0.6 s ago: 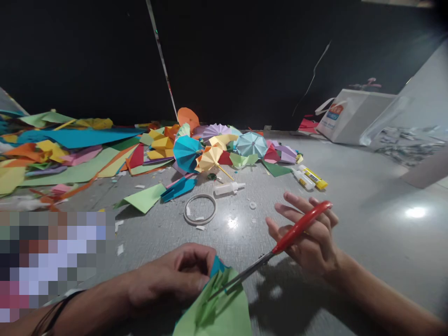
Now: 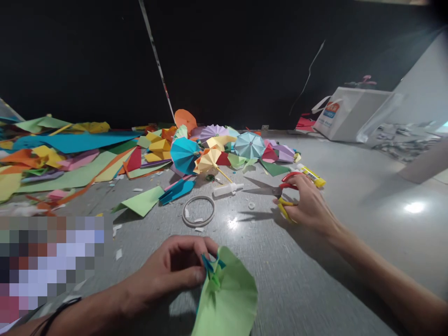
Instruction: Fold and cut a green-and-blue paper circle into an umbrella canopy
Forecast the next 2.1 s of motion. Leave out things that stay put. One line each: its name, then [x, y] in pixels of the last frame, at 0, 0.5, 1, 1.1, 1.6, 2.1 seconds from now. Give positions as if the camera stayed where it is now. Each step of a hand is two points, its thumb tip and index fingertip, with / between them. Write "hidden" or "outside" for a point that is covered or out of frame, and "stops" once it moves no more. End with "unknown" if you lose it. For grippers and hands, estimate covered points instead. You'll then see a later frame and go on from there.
green-and-blue paper circle: [227, 293] [218, 256] [215, 246] [215, 244] [217, 260] [226, 269]
red-and-yellow-handled scissors: [283, 192] [285, 210] [282, 215] [281, 216] [284, 194] [293, 196]
left hand: [206, 274]/[208, 265] [199, 250]/[211, 254] [195, 249]/[213, 254] [196, 249]/[213, 253] [189, 262]/[209, 268] [194, 300]/[226, 291]
right hand: [280, 195]/[284, 187] [286, 204]/[290, 199] [284, 210]/[285, 207] [284, 210]/[286, 207] [282, 198]/[283, 194] [241, 269]/[233, 276]

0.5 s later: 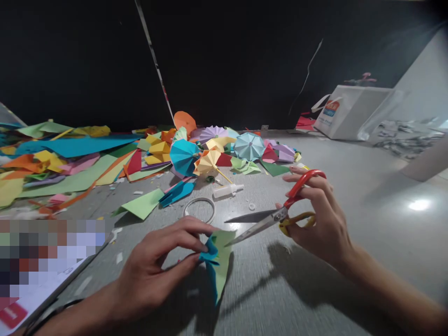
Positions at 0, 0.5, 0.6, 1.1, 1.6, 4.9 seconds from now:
green-and-blue paper circle: [218, 259] [215, 249] [214, 247] [216, 263] [225, 272] [181, 298]
red-and-yellow-handled scissors: [284, 212] [281, 216] [280, 217] [284, 195] [292, 197] [258, 241]
left hand: [199, 253]/[210, 257] [195, 253]/[212, 258] [195, 252]/[213, 256] [188, 266]/[208, 272] [194, 304]/[226, 296] [200, 248]/[212, 247]
right hand: [285, 205]/[289, 200] [284, 211]/[285, 208] [284, 211]/[285, 208] [282, 198]/[283, 195] [241, 273]/[233, 279] [261, 230]/[260, 231]

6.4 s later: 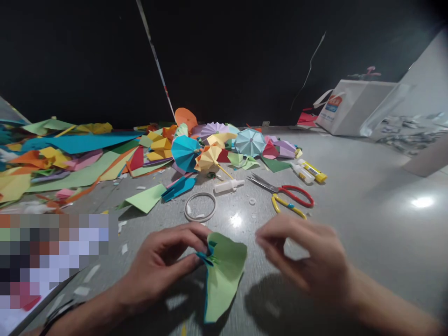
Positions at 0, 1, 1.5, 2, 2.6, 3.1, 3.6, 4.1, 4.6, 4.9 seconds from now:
green-and-blue paper circle: [223, 273] [236, 283] [234, 278] [231, 267] [233, 274] [234, 279] [233, 281] [233, 290] [234, 293] [231, 288]
left hand: [204, 257]/[209, 258] [215, 300]/[233, 296] [208, 295]/[234, 293] [202, 273]/[225, 274] [203, 275]/[228, 278] [216, 285]/[230, 284] [221, 279]/[233, 285] [219, 280]/[232, 282] [223, 281]/[232, 283] [215, 266]/[224, 275]
right hand: [265, 235]/[261, 237] [239, 288]/[244, 294] [243, 280]/[248, 297] [242, 276]/[235, 264] [239, 275]/[233, 271] [241, 276]/[239, 287] [244, 275]/[243, 288] [238, 279]/[240, 288] [237, 279]/[239, 284] [244, 271]/[240, 269]

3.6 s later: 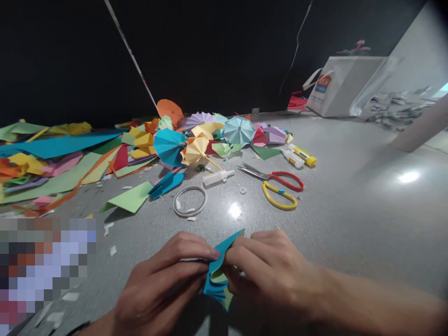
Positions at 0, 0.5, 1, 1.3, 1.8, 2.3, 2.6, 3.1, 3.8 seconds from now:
green-and-blue paper circle: [219, 272] [220, 280] [221, 283] [218, 278] [220, 280] [216, 280] [211, 271] [218, 281] [215, 274]
left hand: [205, 271]/[218, 276] [204, 272]/[218, 273] [208, 273]/[218, 274] [201, 258]/[209, 267] [207, 266]/[218, 270] [205, 260]/[212, 266] [195, 252]/[194, 260] [203, 261]/[209, 270] [198, 262]/[206, 268]
right hand: [231, 264]/[231, 277] [226, 269]/[229, 276] [224, 268]/[228, 272] [231, 260]/[227, 259] [231, 266]/[231, 276] [229, 263]/[227, 267] [245, 255]/[237, 253] [228, 257]/[223, 261] [240, 260]/[228, 255]

